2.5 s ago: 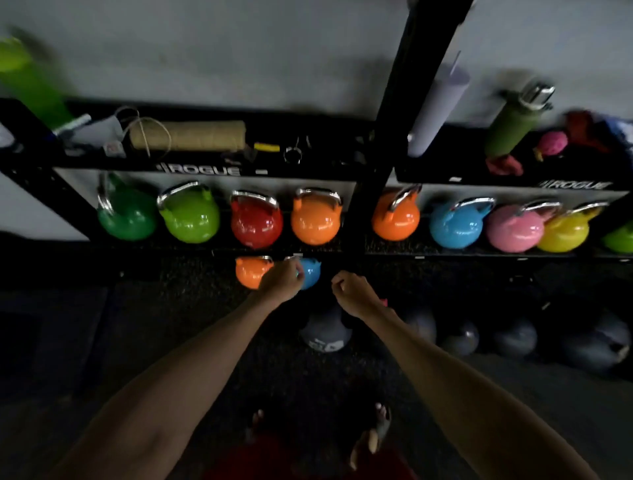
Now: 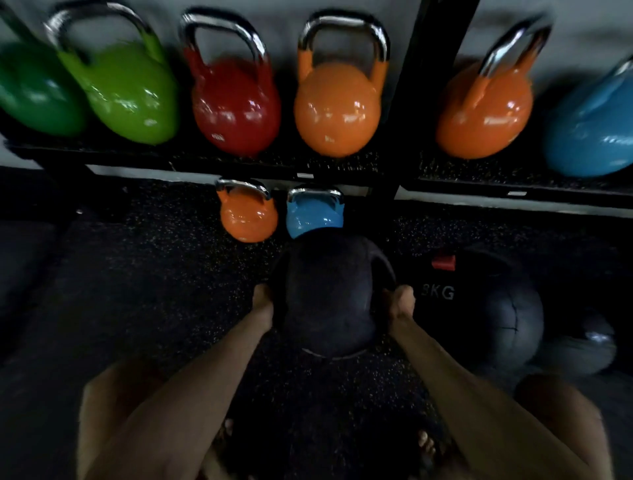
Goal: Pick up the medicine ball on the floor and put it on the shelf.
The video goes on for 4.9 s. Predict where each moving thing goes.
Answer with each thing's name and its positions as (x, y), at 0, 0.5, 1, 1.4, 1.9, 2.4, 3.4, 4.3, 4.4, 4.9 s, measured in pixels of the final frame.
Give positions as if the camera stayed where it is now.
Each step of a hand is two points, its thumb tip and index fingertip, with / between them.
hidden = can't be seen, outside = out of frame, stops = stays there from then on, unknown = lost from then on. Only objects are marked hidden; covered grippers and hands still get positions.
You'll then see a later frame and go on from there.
black medicine ball with two handles: (331, 292) outside hidden hidden hidden hidden hidden hidden hidden hidden
left hand: (268, 283)/(287, 286) outside unknown

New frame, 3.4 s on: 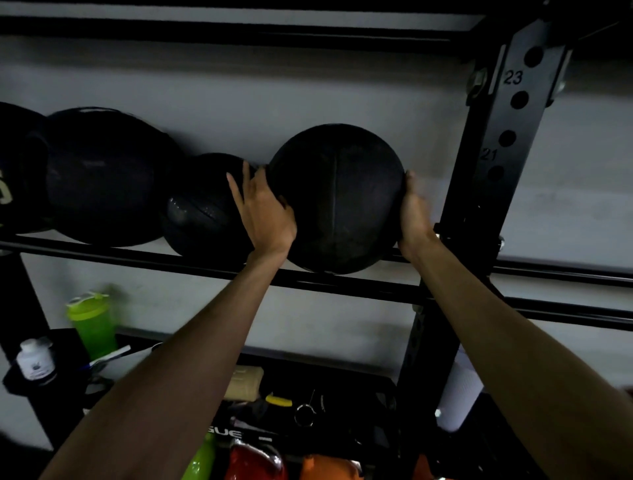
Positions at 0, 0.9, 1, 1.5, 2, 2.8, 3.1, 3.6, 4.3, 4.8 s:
black medicine ball with two handles: (336, 198) (330, 210) stops
left hand: (272, 203)/(264, 174) (360, 469)/(368, 456) outside outside outside outside outside outside unknown
right hand: (406, 173)/(378, 181) outside outside outside outside outside outside outside unknown

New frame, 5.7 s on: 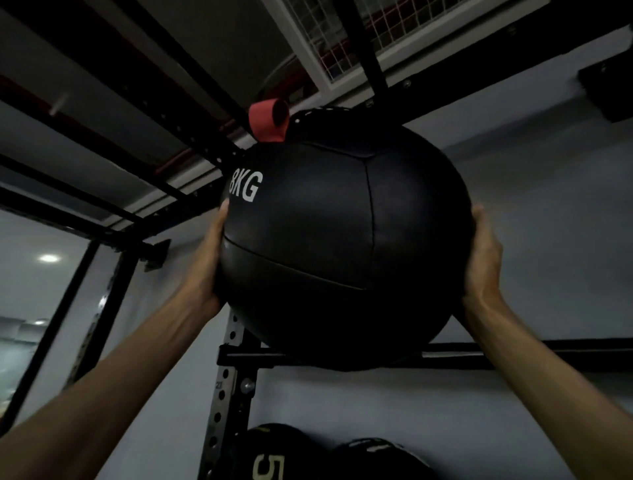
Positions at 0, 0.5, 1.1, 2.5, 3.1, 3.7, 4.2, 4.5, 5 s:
large black 8 kg ball with red loop: (346, 240) (294, 267) (315, 289) (353, 305) stops
left hand: (235, 205)/(258, 220) (214, 255)/(236, 262) (241, 277)/(245, 271) outside unknown
right hand: (461, 209)/(442, 222) (361, 240)/(349, 255) (345, 261)/(338, 265) outside unknown

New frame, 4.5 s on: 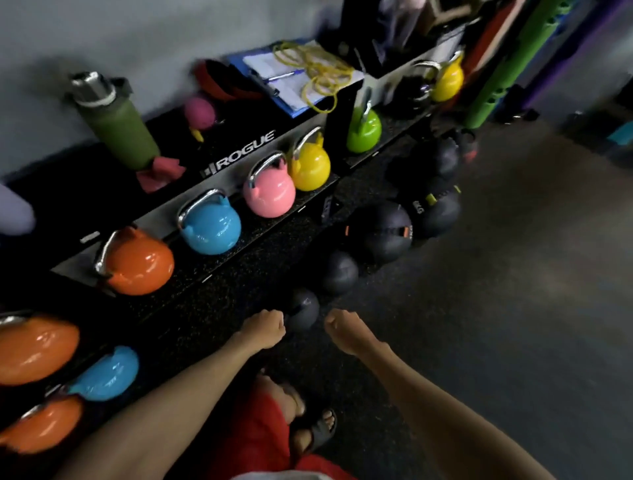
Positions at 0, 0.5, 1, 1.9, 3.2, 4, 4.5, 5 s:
small glossy black ribbed medicine ball: (300, 309) (300, 309) (300, 309) (294, 308) (195, 228) hidden hidden outside
left hand: (282, 323)/(279, 328) (289, 324)/(292, 328) (307, 319)/(300, 323) (281, 312)/(280, 320) (169, 236)/(133, 249) unknown
right hand: (334, 322)/(329, 329) (327, 302)/(329, 309) (325, 297)/(324, 298) (286, 288)/(285, 284) (205, 159)/(192, 154) unknown

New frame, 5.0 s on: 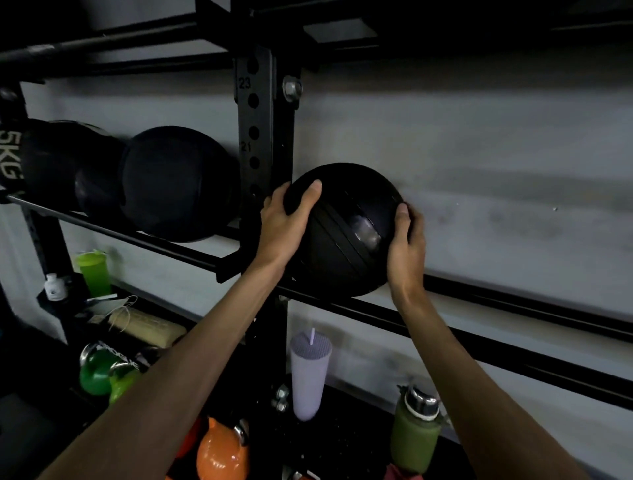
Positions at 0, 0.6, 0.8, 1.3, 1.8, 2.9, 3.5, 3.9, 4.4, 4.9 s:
small glossy black ribbed medicine ball: (343, 230) (349, 237) (347, 250) stops
left hand: (319, 182)/(301, 181) (321, 204)/(304, 195) (341, 301)/(331, 277) outside outside outside outside outside outside (564, 238)/(443, 215)
right hand: (404, 207)/(400, 202) (396, 238)/(405, 229) (413, 325)/(408, 314) outside outside outside outside outside outside outside

